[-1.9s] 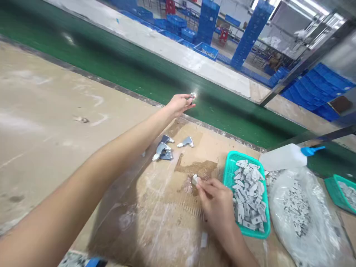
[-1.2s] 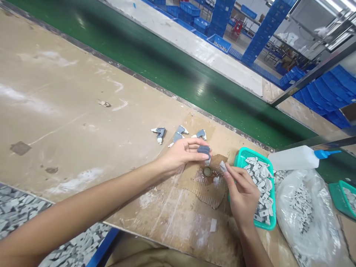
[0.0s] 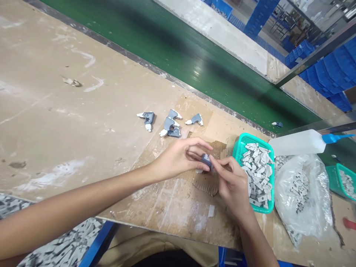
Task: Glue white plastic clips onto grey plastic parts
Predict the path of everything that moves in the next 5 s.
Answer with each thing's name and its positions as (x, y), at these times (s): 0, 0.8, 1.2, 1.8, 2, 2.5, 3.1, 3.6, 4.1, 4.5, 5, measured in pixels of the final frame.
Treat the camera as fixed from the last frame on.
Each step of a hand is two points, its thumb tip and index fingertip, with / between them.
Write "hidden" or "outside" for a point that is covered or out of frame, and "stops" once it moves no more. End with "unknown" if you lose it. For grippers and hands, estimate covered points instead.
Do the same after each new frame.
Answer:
grey plastic part with white tips: (206, 161) (186, 135) (168, 122) (157, 127) (153, 129) stops
grey plastic part with white tips: (277, 124) (277, 124) (277, 124) (277, 124) (277, 124) (277, 124) (277, 124) (277, 124) (277, 124) (277, 124) (216, 83)
small white plastic clip: hidden hidden hidden (239, 183) (236, 181) (212, 163) (205, 159) (203, 159) (203, 159) (206, 158) (207, 158)
left hand: (212, 171)/(212, 153) (192, 143)/(195, 133) (171, 128)/(171, 121) (197, 132)/(197, 123) (218, 177)/(222, 166) (214, 172)/(209, 165) (193, 124)/(195, 121) (196, 130)/(198, 126) (197, 128)/(201, 123) (199, 88)/(205, 86) (212, 88)/(214, 83)
right hand: (222, 169)/(206, 156) (248, 170)/(242, 165) (238, 184)/(232, 179) (243, 182)/(244, 182) (243, 181)/(244, 182) (210, 173)/(210, 164) (210, 167)/(205, 162) (207, 166)/(203, 162) (208, 168)/(202, 161) (212, 167)/(204, 159) (212, 167)/(204, 159)

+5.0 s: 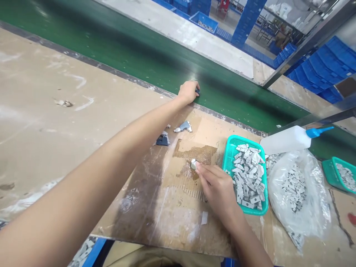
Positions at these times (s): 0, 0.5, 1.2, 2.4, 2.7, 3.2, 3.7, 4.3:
grey plastic part with white tips: (197, 91) (185, 122) (196, 167) (182, 149) (162, 119) (159, 122) stops
small white plastic clip: hidden hidden hidden hidden hidden hidden (233, 177) (195, 162)
left hand: (199, 95)/(201, 91) (192, 127)/(194, 122) (196, 175)/(197, 166) (182, 154)/(186, 144) (162, 122)/(162, 107) (158, 123)/(160, 119) (192, 160)/(197, 153) (193, 163)/(197, 159)
right hand: (200, 172)/(192, 164) (203, 170)/(194, 164) (209, 176)/(200, 169) (248, 163)/(241, 158) (238, 181)/(233, 174) (240, 192)/(234, 187) (235, 181)/(231, 171) (196, 170)/(194, 161)

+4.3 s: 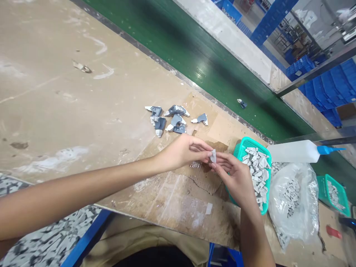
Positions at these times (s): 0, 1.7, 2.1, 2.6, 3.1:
grey plastic part with white tips: (241, 103) hidden (226, 78) (217, 128) (216, 159)
small white plastic clip: (213, 156) (206, 155) (210, 154) (221, 153) (222, 157)
left hand: (213, 157)/(215, 154) (215, 91)/(223, 86) (223, 84)/(225, 79) (216, 135)/(218, 132) (215, 168)/(216, 160)
right hand: (214, 164)/(211, 155) (211, 164)/(206, 156) (215, 162)/(209, 154) (226, 163)/(222, 151) (230, 167)/(226, 157)

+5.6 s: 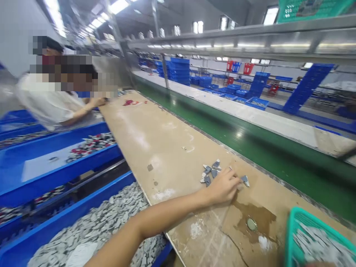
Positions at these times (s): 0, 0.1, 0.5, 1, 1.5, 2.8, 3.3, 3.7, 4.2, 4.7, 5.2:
small white plastic clip: hidden hidden hidden hidden hidden (257, 221) (255, 218) (257, 215) (251, 217) stops
left hand: (235, 185)/(241, 183) (237, 185)/(242, 183) (238, 186)/(243, 187) (239, 185)/(243, 186) (246, 214)/(258, 220) (261, 227)/(261, 222) (258, 222)/(258, 216) (243, 180)/(245, 184) (240, 180)/(243, 186) (242, 183)/(244, 190) (252, 176)/(249, 181)

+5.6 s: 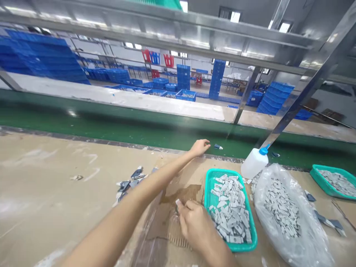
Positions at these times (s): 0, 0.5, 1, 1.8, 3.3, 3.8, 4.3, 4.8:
grey plastic part with white tips: (218, 147) (206, 139) (154, 162) (172, 206) (159, 182) (152, 179) stops
small white plastic clip: hidden hidden hidden hidden hidden hidden (206, 185) (176, 210)
left hand: (209, 146)/(209, 143) (208, 142)/(207, 139) (161, 158)/(160, 160) (174, 215)/(176, 204) (159, 186)/(162, 176) (154, 179)/(157, 173) (166, 190)/(170, 187) (178, 211)/(182, 206)
right hand: (183, 211)/(176, 202) (184, 212)/(176, 206) (184, 210)/(175, 206) (185, 211)/(171, 204) (193, 200)/(185, 188) (218, 195)/(215, 188) (206, 189)/(207, 189) (176, 214)/(177, 208)

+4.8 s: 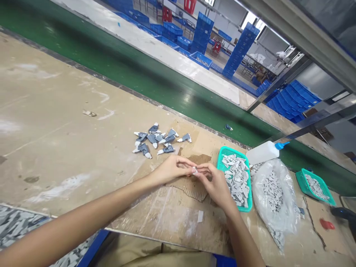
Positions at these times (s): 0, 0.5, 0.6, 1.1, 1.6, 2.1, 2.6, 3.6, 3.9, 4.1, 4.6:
grey plastic part with white tips: (229, 128) (229, 128) (229, 128) (229, 128) (229, 128) (229, 128) (229, 128) (190, 127) (186, 137) (185, 149) (198, 161)
small white plastic clip: (195, 171) (196, 168) (195, 168) (192, 169) (192, 169) (191, 169) (196, 164) (197, 164) (198, 165) (201, 163) (212, 160)
left hand: (198, 171)/(198, 169) (185, 153)/(189, 146) (179, 144)/(181, 140) (179, 143)/(179, 143) (180, 145)/(180, 145) (181, 143)/(180, 143) (195, 112)/(193, 111) (190, 123)/(190, 120) (187, 135)/(191, 130) (193, 147)/(198, 139) (204, 165)/(205, 160)
right hand: (196, 174)/(195, 169) (198, 171)/(197, 168) (197, 171)/(196, 169) (195, 173)/(193, 171) (194, 174)/(192, 173) (194, 172)/(192, 170) (200, 169)/(194, 162) (202, 168)/(196, 163) (203, 168)/(196, 164) (205, 167)/(199, 160) (217, 167)/(214, 158)

